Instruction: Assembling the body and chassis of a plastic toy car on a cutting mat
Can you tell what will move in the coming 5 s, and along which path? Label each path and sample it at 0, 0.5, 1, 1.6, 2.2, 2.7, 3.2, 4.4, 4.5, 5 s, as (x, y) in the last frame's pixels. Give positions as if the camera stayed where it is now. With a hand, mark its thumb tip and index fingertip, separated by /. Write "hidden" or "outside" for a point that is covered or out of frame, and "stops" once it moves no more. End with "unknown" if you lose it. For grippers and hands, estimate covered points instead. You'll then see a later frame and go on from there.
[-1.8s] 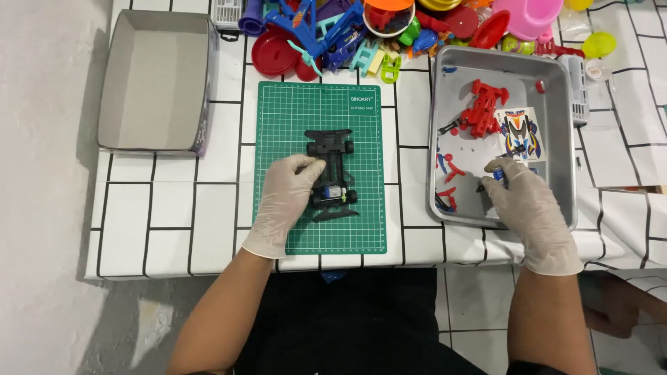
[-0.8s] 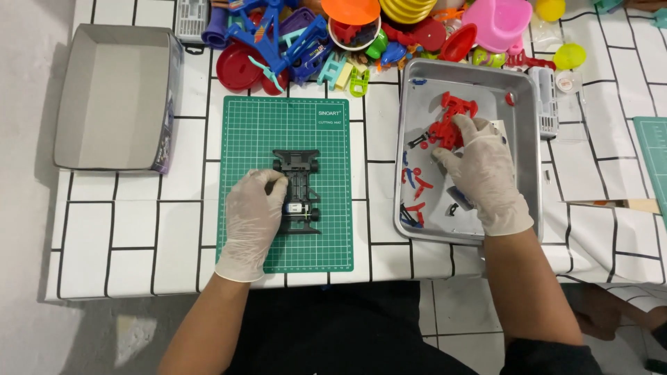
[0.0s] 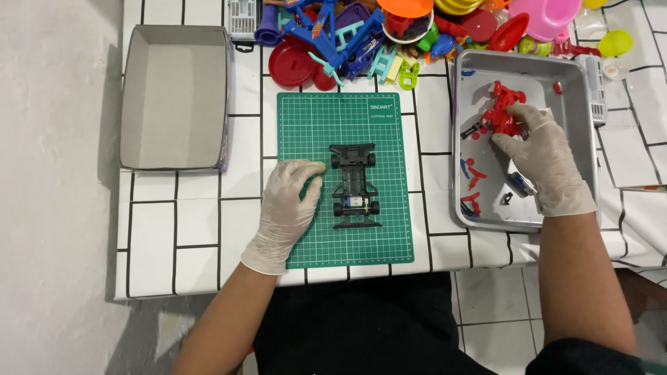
narrow black plastic bracket: (471, 130) (471, 130) (434, 145) (381, 167) (354, 171) (353, 177) (353, 177) stops
left hand: (318, 177)/(322, 167) (319, 175)/(324, 167) (320, 175)/(326, 174) (360, 184)/(362, 149) (341, 180)/(347, 171) (343, 182)/(351, 161) (345, 184)/(352, 167) (347, 179)/(354, 174) stops
right hand: (498, 138)/(507, 110) (487, 147)/(483, 135) (466, 138)/(466, 134) (397, 160)/(389, 166) (362, 185)/(361, 171) (361, 182)/(360, 172) (364, 181)/(362, 172) stops

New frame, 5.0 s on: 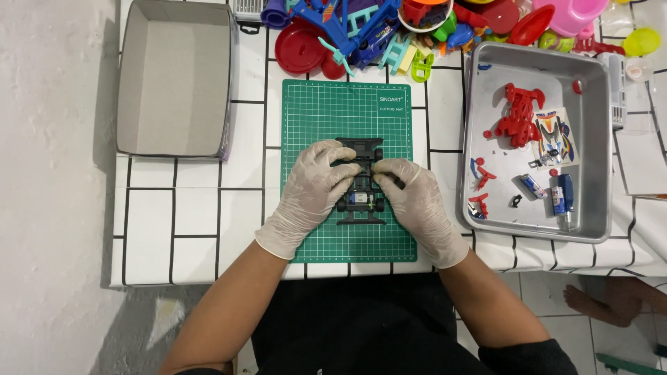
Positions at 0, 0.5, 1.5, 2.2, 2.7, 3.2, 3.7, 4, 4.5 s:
black toy car chassis: (362, 182) (360, 182) (361, 182) (361, 184) (360, 184) (357, 193) stops
red toy car body shell: (519, 115) (519, 115) (520, 114) (515, 114) (415, 165) (375, 188) stops
left hand: (352, 174)/(358, 170) (353, 171)/(357, 166) (338, 167)/(351, 154) (339, 165)/(346, 148) (348, 174)/(350, 134) (341, 175)/(348, 136) (355, 184)/(350, 134) (358, 182)/(348, 133) (358, 184)/(341, 134)
right hand: (375, 175)/(373, 167) (373, 178)/(371, 167) (515, 143)/(532, 116) (508, 141)/(525, 126) (416, 204)/(424, 177) (386, 224)/(385, 196) (384, 222)/(383, 194) (382, 225)/(383, 196) (382, 232)/(386, 200)

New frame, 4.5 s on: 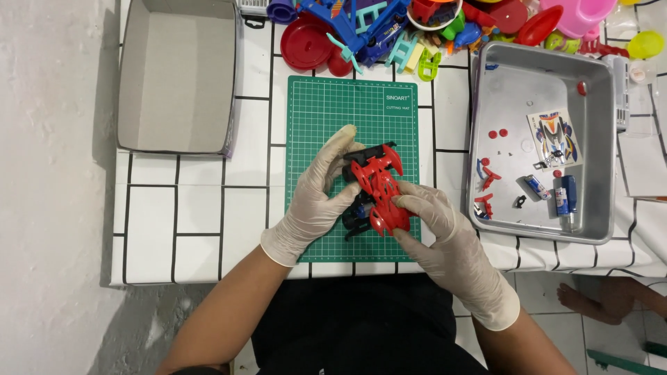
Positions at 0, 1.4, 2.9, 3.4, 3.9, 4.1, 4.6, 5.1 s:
black toy car chassis: (363, 194) (363, 187) (362, 166) (366, 165) (363, 163) (362, 163) (364, 160) (368, 156)
red toy car body shell: (380, 189) (371, 185) (366, 152) (367, 151) (363, 149) (362, 149) (365, 147) (368, 143)
left hand: (367, 184)/(351, 132) (368, 184)/(365, 142) (362, 152)/(358, 119) (362, 145)/(358, 119) (371, 154)/(358, 120) (373, 158)/(359, 121) (378, 161)/(364, 125) (384, 157)/(367, 118)
right hand: (390, 233)/(395, 200) (377, 223)/(382, 187) (378, 189)/(381, 150) (382, 185)/(378, 152) (377, 183)/(372, 155) (375, 182)/(369, 155) (379, 188)/(371, 155) (382, 185)/(391, 152)

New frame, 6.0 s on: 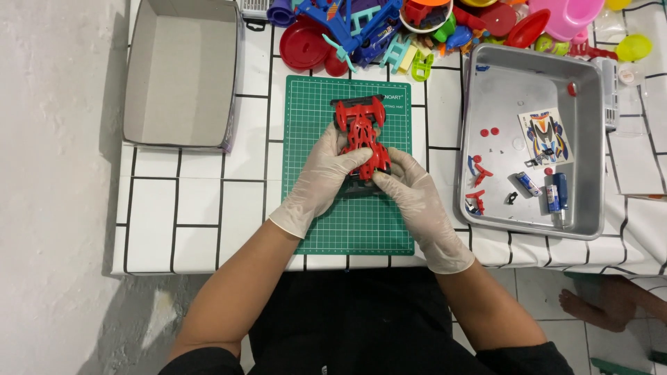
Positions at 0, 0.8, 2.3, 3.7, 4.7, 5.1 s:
black toy car chassis: (362, 148) (376, 148) (350, 141) (365, 148) (373, 156) (375, 159)
red toy car body shell: (362, 136) (377, 139) (347, 127) (359, 133) (368, 142) (371, 146)
left hand: (377, 152)/(362, 113) (394, 172)/(379, 133) (360, 144)/(359, 130) (383, 139)/(374, 134) (396, 147)/(384, 146) (402, 149)/(389, 147)
right hand: (370, 174)/(378, 147) (375, 184)/(388, 152) (509, 195)/(520, 197) (388, 189)/(389, 189) (397, 200)/(397, 200) (403, 189)/(410, 194)

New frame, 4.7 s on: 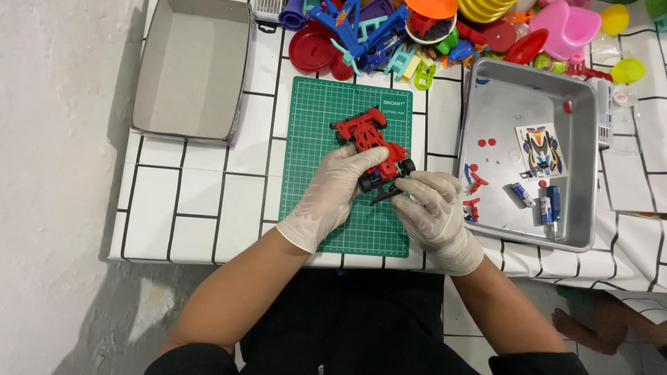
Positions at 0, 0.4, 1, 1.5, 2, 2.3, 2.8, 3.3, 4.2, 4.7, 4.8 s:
black toy car chassis: (373, 156) (375, 160) (378, 162) (379, 163) (382, 165) (387, 166) (391, 170) (387, 163) (365, 151) (356, 159) (357, 158)
red toy car body shell: (369, 143) (372, 146) (375, 148) (376, 149) (380, 151) (385, 152) (389, 155) (383, 148) (364, 140) (356, 151) (356, 150)
left hand: (396, 148)/(384, 147) (402, 151)/(390, 149) (407, 150)/(394, 150) (406, 153)/(395, 152) (406, 157)/(395, 156) (414, 164)/(402, 159) (419, 169)/(408, 161) (415, 160)/(403, 151) (384, 158)/(372, 139) (375, 174)/(358, 148) (375, 174)/(358, 147)
right hand: (395, 201)/(395, 201) (401, 190)/(407, 195) (398, 188)/(405, 186) (398, 193)/(398, 194) (400, 197)/(397, 200) (402, 200)/(401, 207) (405, 205)/(401, 210) (410, 212)/(428, 216) (442, 190)/(441, 186) (489, 193)/(487, 170) (484, 192)/(481, 172)

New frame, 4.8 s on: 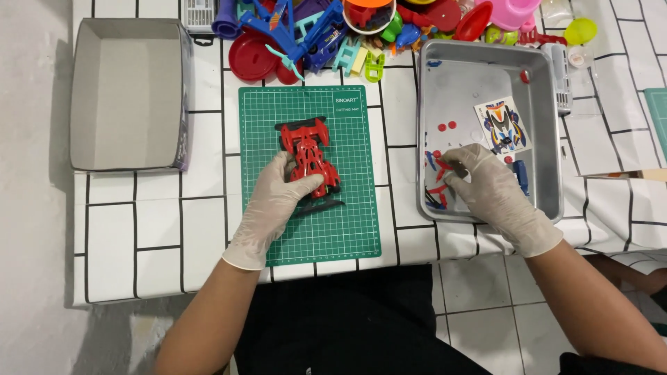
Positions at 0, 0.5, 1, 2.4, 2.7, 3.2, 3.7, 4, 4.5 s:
black toy car chassis: (311, 166) (310, 162) (313, 158) (306, 158) (305, 158) (305, 158) (306, 158) (308, 160) (321, 184)
red toy car body shell: (308, 157) (308, 154) (310, 149) (302, 151) (301, 151) (301, 151) (302, 151) (303, 151) (321, 176)
small red rear spoiler: (443, 169) (474, 154) (400, 187) (333, 184) (330, 184) (330, 183) (330, 183) (336, 188) (331, 222)
left hand: (330, 180)/(311, 153) (331, 177)/(311, 147) (330, 166)/(313, 138) (334, 169)/(313, 141) (334, 169)/(313, 143) (332, 168)/(311, 143) (331, 166)/(313, 145) (326, 166)/(313, 143) (340, 199)/(324, 166)
right hand: (450, 178)/(444, 158) (469, 161)/(473, 147) (406, 182)/(400, 172) (341, 180)/(346, 179) (339, 180)/(343, 179) (340, 178)/(342, 179) (338, 177)/(339, 178) (357, 176)/(357, 172) (364, 204)/(363, 182)

